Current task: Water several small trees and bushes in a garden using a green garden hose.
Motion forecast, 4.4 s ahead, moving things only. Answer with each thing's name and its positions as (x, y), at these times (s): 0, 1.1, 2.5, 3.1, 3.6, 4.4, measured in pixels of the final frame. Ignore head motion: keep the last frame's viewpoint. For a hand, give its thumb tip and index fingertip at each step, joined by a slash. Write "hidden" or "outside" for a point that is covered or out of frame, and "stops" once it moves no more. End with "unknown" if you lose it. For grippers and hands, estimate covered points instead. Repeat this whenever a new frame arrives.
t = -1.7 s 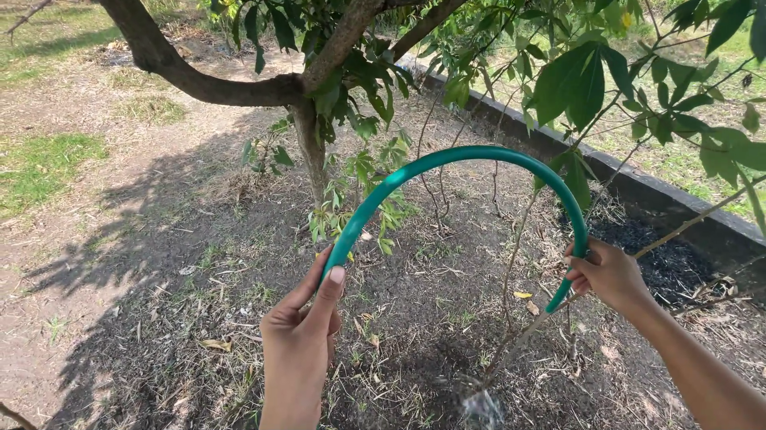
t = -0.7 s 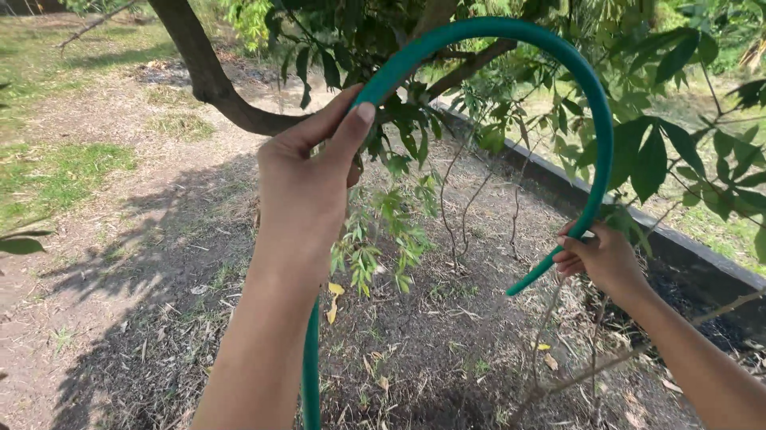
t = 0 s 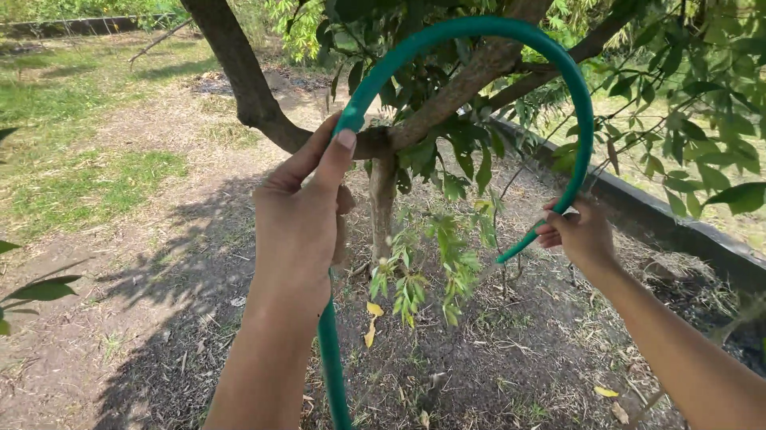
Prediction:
green garden hose: (455, 27) (427, 57) (423, 74) (422, 79) stops
left hand: (347, 137)/(347, 125) (383, 135)/(374, 129) (381, 153)/(372, 145) (379, 157)/(370, 149) (376, 159)/(367, 152) (371, 160)/(361, 154)
right hand: (549, 212)/(547, 208) (501, 173)/(499, 171) (494, 175)/(493, 171) stops

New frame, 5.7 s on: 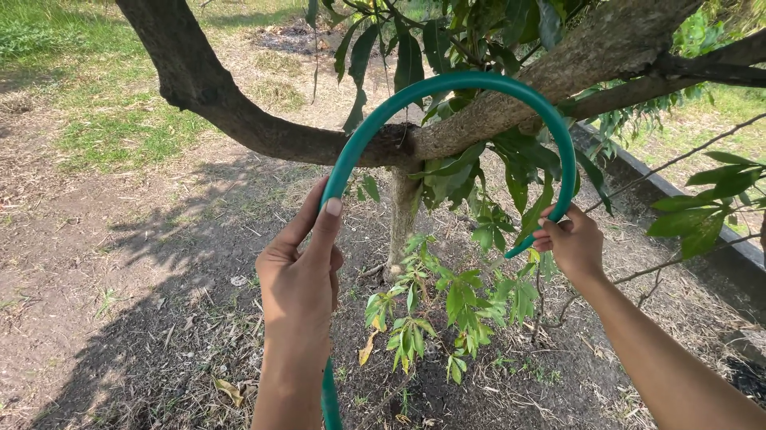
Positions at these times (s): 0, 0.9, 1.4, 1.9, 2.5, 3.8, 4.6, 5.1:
green garden hose: (450, 81) (448, 82) (447, 85) (440, 84) (459, 75) (408, 89) (448, 109) (447, 99)
left hand: (335, 207)/(330, 187) (337, 208)/(330, 187) (333, 211)/(328, 191) (330, 208)/(325, 188) (335, 206)/(338, 184) (335, 124)/(334, 110) (361, 135)/(366, 136) (362, 134)/(366, 136)
right hand: (543, 220)/(542, 214) (542, 221)/(541, 218) (544, 222)/(542, 218) (533, 223)/(532, 219) (561, 171)/(547, 183) (465, 213)/(462, 214) (453, 227)/(455, 227) (445, 233)/(451, 236)

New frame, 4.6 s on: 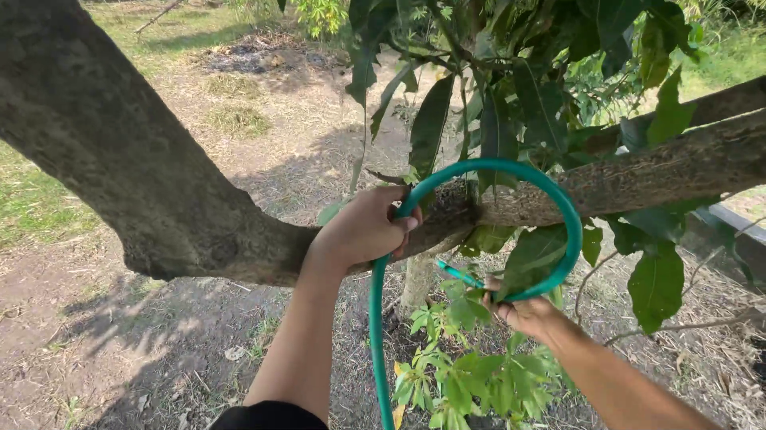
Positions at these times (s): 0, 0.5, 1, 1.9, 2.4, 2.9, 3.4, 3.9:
green garden hose: (485, 164) (489, 157) (379, 308) (324, 301) (364, 276) (386, 271) (402, 285) (406, 280)
left hand: (409, 225)/(414, 224) (414, 226)/(418, 227) (275, 392)/(282, 372) (238, 348)/(252, 360) (293, 322)/(294, 313) (323, 311)/(323, 298) (335, 325)/(333, 312) (343, 317)/(341, 304)
right hand: (492, 282)/(493, 281) (489, 294)/(497, 297) (479, 311)/(482, 303) (418, 324)/(420, 325) (458, 318)/(451, 314) (476, 330)/(476, 329) (496, 335)/(496, 333) (495, 331)/(496, 330)

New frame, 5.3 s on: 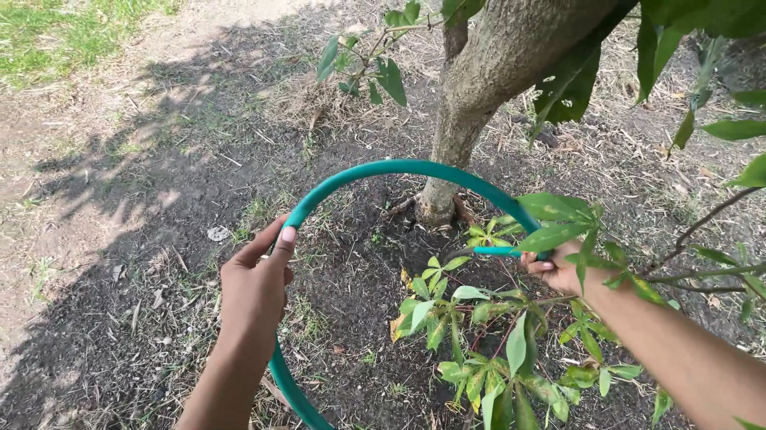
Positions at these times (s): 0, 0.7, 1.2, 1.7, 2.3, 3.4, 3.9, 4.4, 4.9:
green garden hose: (405, 166) (393, 160) (419, 152) (458, 138) (464, 143) (476, 148) (483, 148) (470, 143) (476, 145)
left hand: (289, 233)/(288, 220) (271, 211)/(257, 207) (303, 202)/(289, 206) (344, 186)/(328, 188) (353, 193)/(342, 194) (361, 198)/(356, 195) (366, 197)/(360, 194) (360, 195)/(353, 188) (365, 196)/(360, 189)
right hand: (534, 240)/(531, 245) (517, 244)/(508, 246) (531, 243)/(520, 246) (536, 256)/(530, 256) (542, 252)/(543, 254) (552, 264)/(557, 263) (545, 267)/(552, 262) (539, 254)/(541, 244) (565, 231)/(557, 233)

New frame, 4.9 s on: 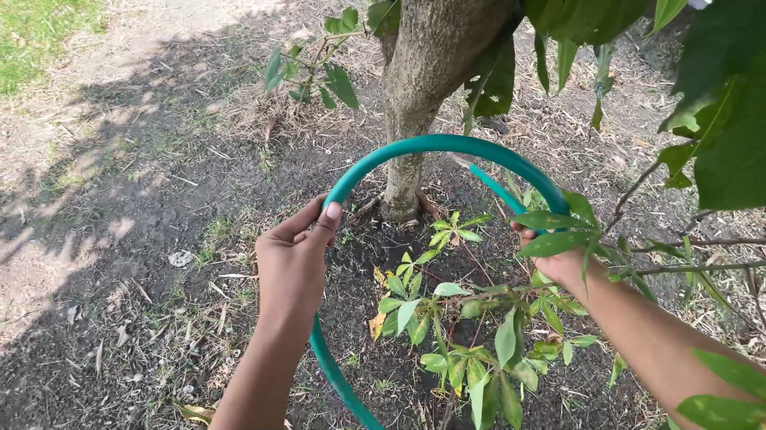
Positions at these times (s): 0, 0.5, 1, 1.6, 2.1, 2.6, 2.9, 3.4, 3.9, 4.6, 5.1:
left hand: (336, 208)/(331, 200) (342, 212)/(334, 200) (342, 211)/(336, 199) (342, 215)/(337, 203) (341, 215)/(337, 201) (340, 218)/(335, 205) (341, 219)/(336, 206) (341, 215)/(338, 205) (345, 216)/(342, 205) (332, 217)/(332, 208) (330, 226)/(327, 216)
right hand: (534, 215)/(528, 218) (535, 219)/(527, 220) (515, 229)/(516, 225) (517, 232)/(518, 228) (514, 231)/(515, 229) (515, 236)/(516, 233) (508, 238)/(514, 235) (507, 235)/(505, 228) (526, 226)/(526, 227) (506, 226)/(507, 224) (508, 223)/(505, 219)

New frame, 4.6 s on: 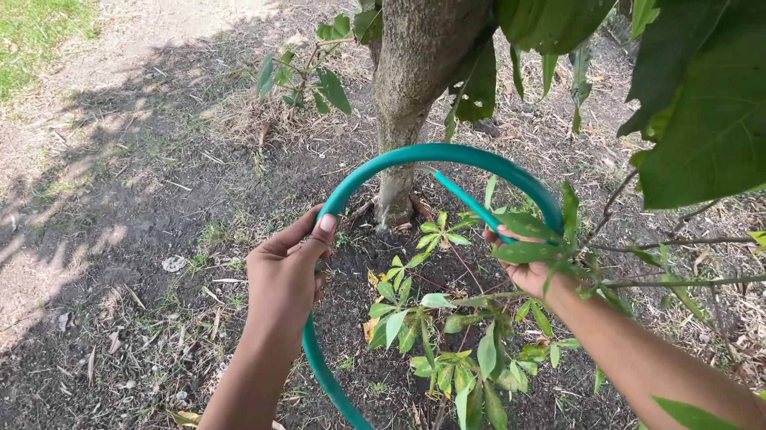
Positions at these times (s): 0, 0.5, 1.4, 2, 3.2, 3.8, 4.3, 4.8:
green garden hose: (436, 152) (435, 157) (439, 145) (597, 192) outside outside outside outside
left hand: (330, 220)/(330, 211) (327, 229)/(325, 219) (325, 228)/(320, 220) (471, 248)/(456, 228) outside outside outside outside/(759, 241)
right hand: (502, 228)/(504, 226) (504, 225)/(501, 221) (504, 235)/(487, 231) (567, 302)/(550, 305) outside outside outside outside

